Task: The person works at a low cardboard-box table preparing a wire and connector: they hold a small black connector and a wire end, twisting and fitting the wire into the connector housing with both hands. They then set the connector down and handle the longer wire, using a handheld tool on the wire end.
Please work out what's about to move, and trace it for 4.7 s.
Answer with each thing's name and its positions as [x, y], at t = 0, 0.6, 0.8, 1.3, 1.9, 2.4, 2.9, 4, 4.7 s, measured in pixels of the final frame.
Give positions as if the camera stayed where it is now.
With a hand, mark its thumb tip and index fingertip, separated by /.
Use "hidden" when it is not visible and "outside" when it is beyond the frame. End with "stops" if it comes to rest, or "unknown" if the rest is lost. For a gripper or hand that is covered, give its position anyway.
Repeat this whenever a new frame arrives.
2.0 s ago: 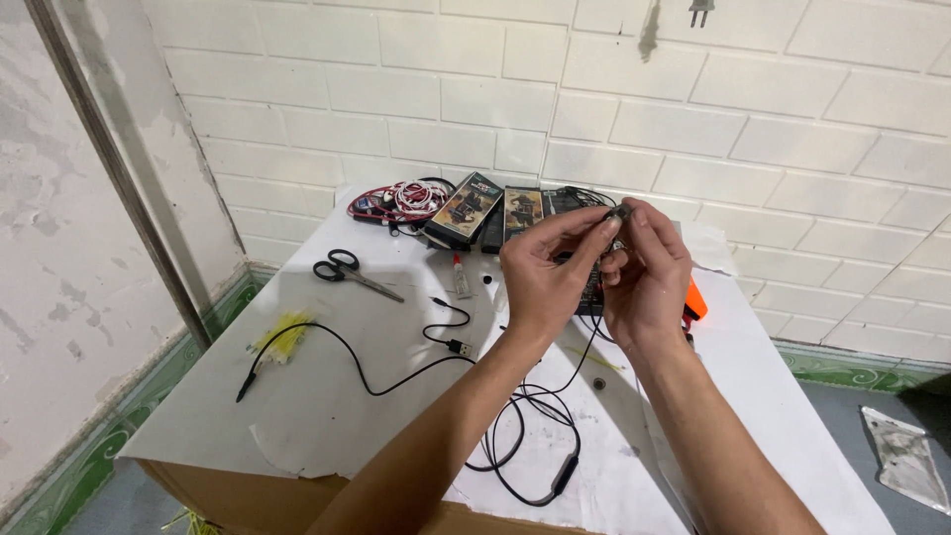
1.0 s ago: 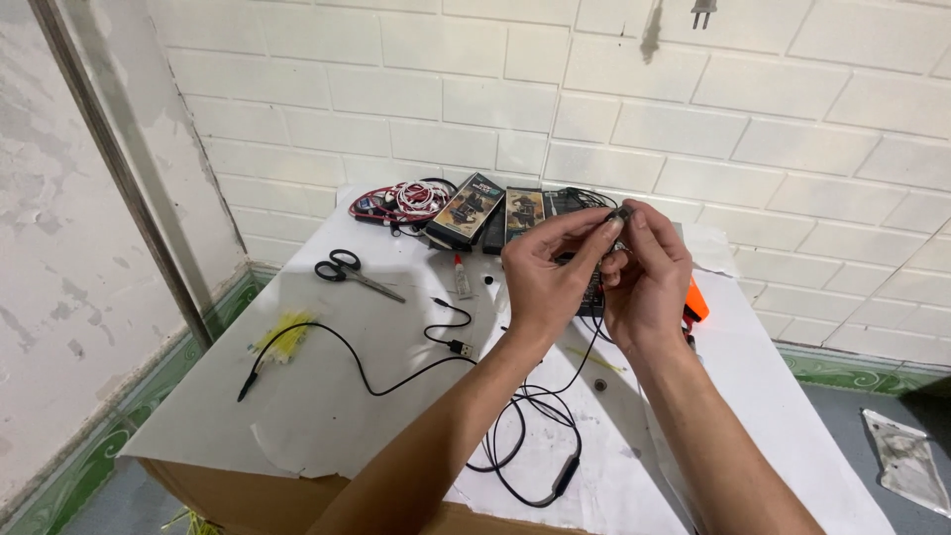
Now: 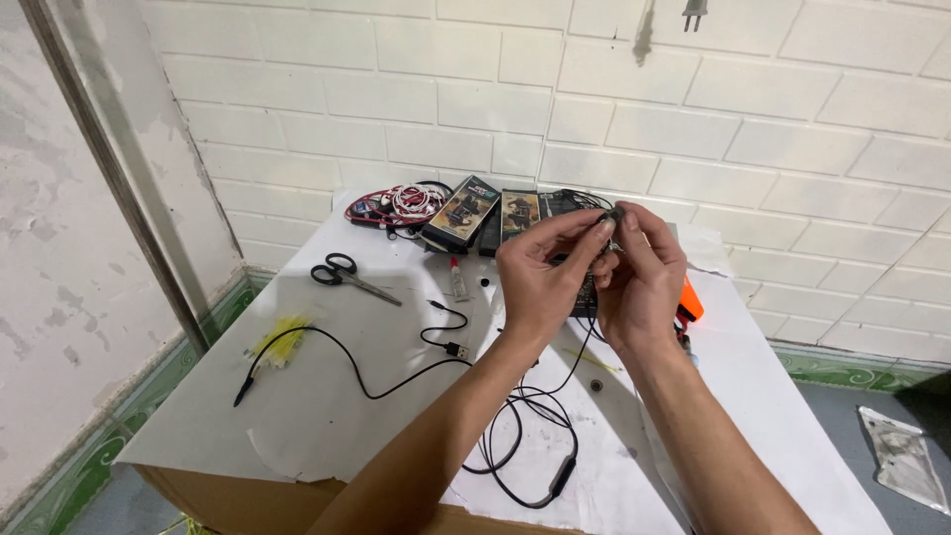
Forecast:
right hand: [634, 215]/[626, 207] [631, 217]/[622, 209] [644, 217]/[624, 211] [714, 227]/[628, 206] [709, 233]/[624, 210] [700, 233]/[622, 208] [697, 232]/[622, 206] [687, 240]/[623, 209] [621, 232]/[613, 208]

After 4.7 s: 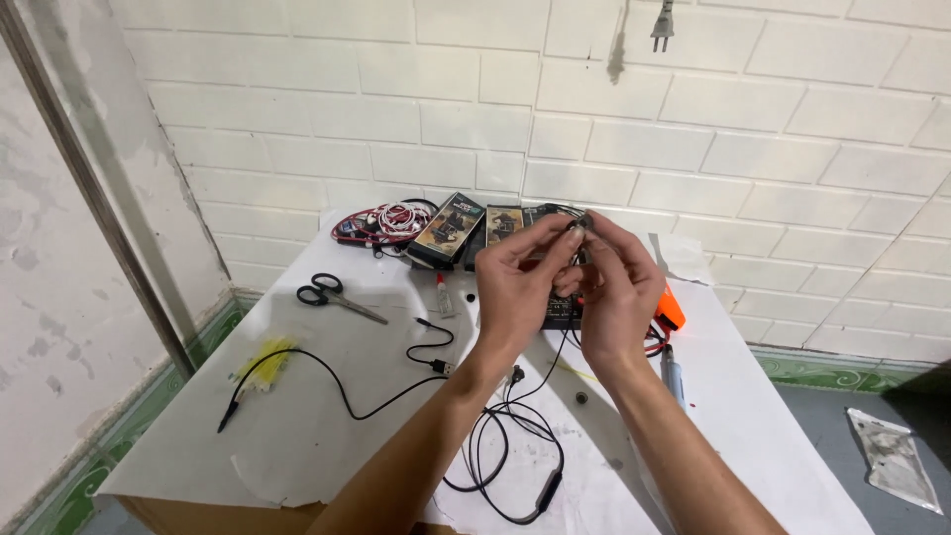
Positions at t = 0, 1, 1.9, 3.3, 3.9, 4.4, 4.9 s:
left hand: [577, 237]/[576, 221] [576, 236]/[579, 222] [554, 227]/[560, 214] [565, 225]/[570, 213] [572, 222]/[584, 210] [562, 217]/[575, 203] [563, 214]/[574, 199]
right hand: [597, 243]/[589, 219] [623, 227]/[584, 210] [683, 236]/[576, 212] [604, 226]/[598, 212] [615, 228]/[606, 215] [642, 240]/[610, 204] [656, 247]/[605, 200]

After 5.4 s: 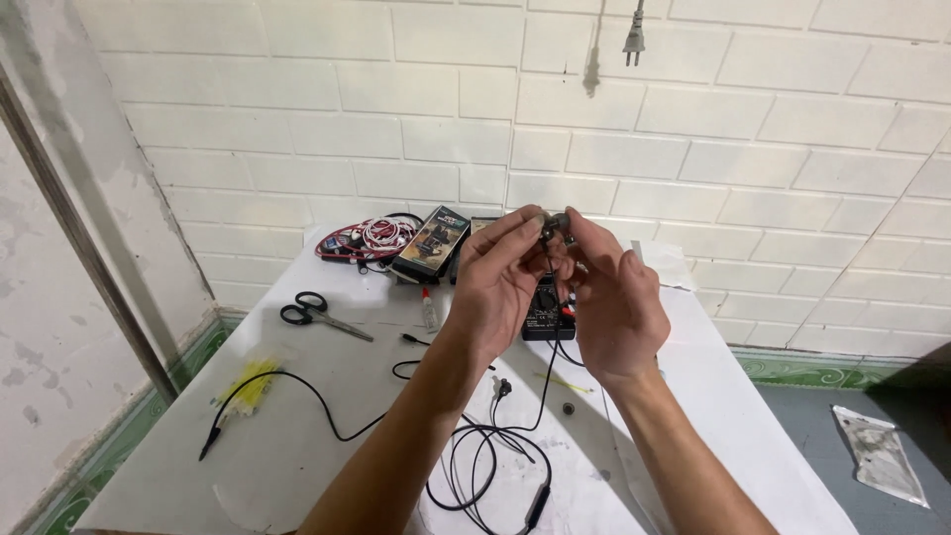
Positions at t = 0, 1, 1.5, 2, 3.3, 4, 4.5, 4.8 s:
black wired earbud: [554, 224] [564, 224] [578, 230] [590, 229] [589, 234] [557, 242] [566, 246] [574, 238]
left hand: [536, 226]/[551, 210] [550, 231]/[556, 218] [556, 234]/[564, 217] [567, 238]/[574, 219] [591, 241]/[586, 225] [550, 248]/[551, 233] [559, 252]/[559, 240] [570, 250]/[568, 230]
right hand: [630, 259]/[570, 213] [601, 269]/[574, 213] [595, 243]/[596, 222] [612, 237]/[602, 216] [607, 235]/[601, 224] [568, 245]/[561, 245] [576, 246]/[568, 249] [581, 238]/[573, 240]

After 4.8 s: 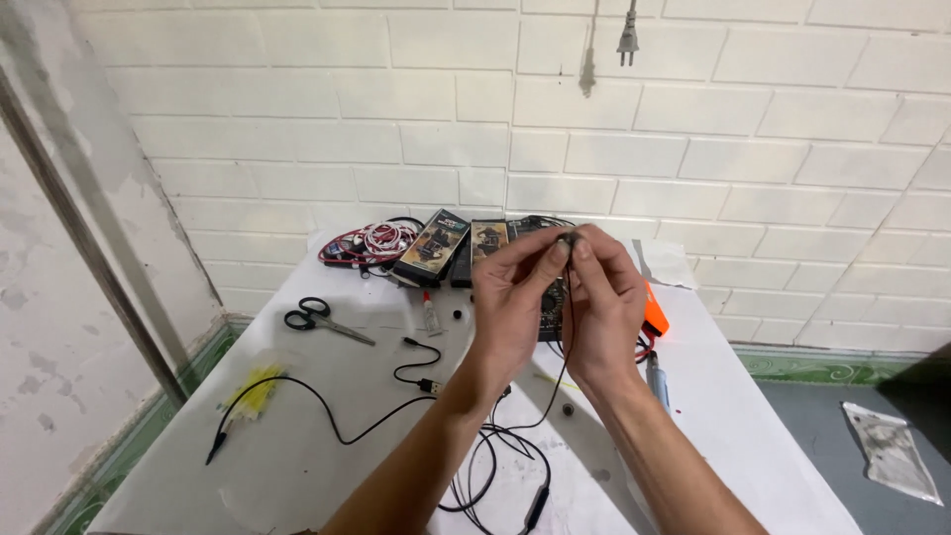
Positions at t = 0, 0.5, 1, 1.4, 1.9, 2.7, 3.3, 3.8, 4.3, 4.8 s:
black wired earbud: [571, 239] [573, 249] [569, 257] [568, 266] [572, 268] [599, 287] [623, 299] [639, 319] [652, 323] [647, 314]
left hand: [567, 252]/[565, 231] [581, 261]/[585, 225] [576, 262]/[576, 249] [579, 269]/[572, 263] [581, 274]/[570, 277] [586, 292]/[607, 300] [622, 308]/[617, 300] [634, 300]/[632, 303] [635, 305]/[642, 306] [645, 302]/[639, 299]
right hand: [577, 239]/[570, 241] [593, 251]/[585, 270] [587, 262]/[584, 276] [589, 269]/[592, 278] [585, 267]/[585, 276] [614, 279]/[594, 285] [638, 291]/[619, 296] [650, 306]/[636, 311] [668, 316]/[650, 308] [667, 308]/[645, 294]

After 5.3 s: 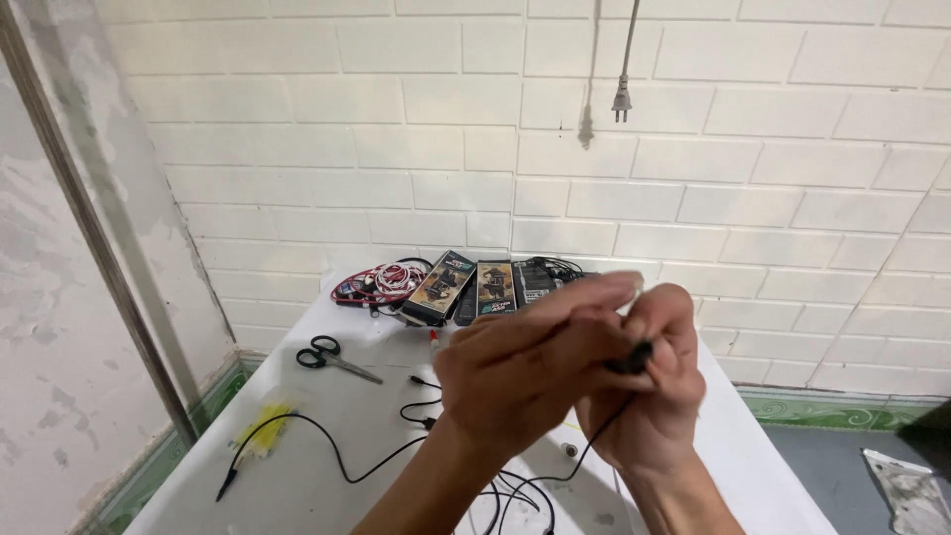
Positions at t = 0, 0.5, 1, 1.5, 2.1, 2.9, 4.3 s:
black wired earbud: [636, 355] [560, 287] [554, 303] [560, 309] [559, 313] [576, 330] [573, 335]
left hand: [622, 353]/[621, 326] [561, 290]/[556, 269] [557, 308]/[552, 286] [557, 310]/[552, 294] [564, 317]/[552, 301] [587, 355]/[569, 330] [560, 323]/[569, 331]
right hand: [653, 350]/[642, 339] [578, 288]/[570, 290] [563, 301]/[558, 305] [574, 301]/[561, 292] [577, 305]/[570, 296] [580, 324]/[562, 309] [588, 330]/[593, 334]

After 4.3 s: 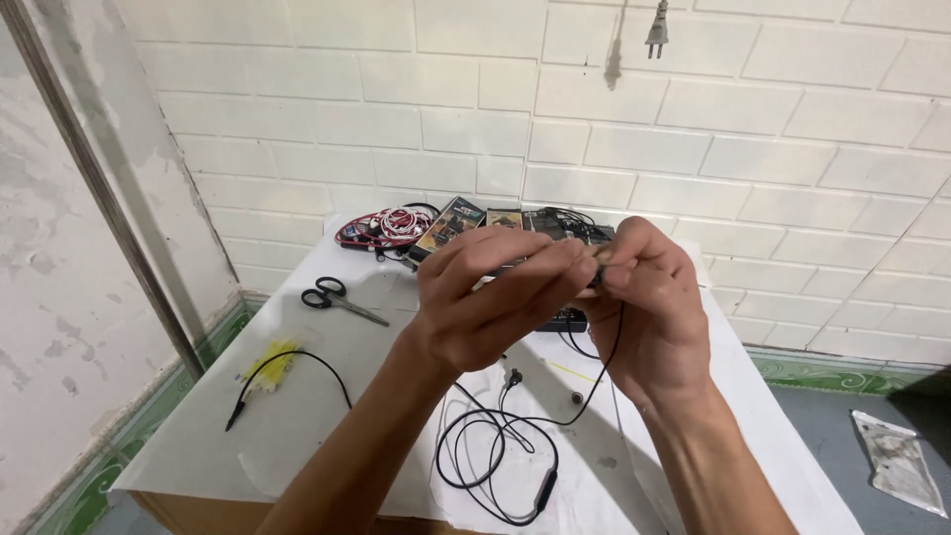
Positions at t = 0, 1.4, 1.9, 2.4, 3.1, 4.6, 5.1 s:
black wired earbud: [597, 276] [606, 198] [606, 201] [619, 198] [612, 187] [663, 224] [665, 224]
left hand: [584, 264]/[595, 271] [598, 225]/[599, 191] [591, 218]/[597, 191] [595, 215]/[608, 185] [597, 191]/[608, 180] [642, 240]/[648, 214] [641, 238]/[650, 223]
right hand: [613, 273]/[619, 276] [621, 213]/[631, 192] [631, 220]/[633, 197] [610, 249]/[614, 226] [626, 266]/[632, 238] [662, 248]/[689, 217] [669, 225]/[688, 217]

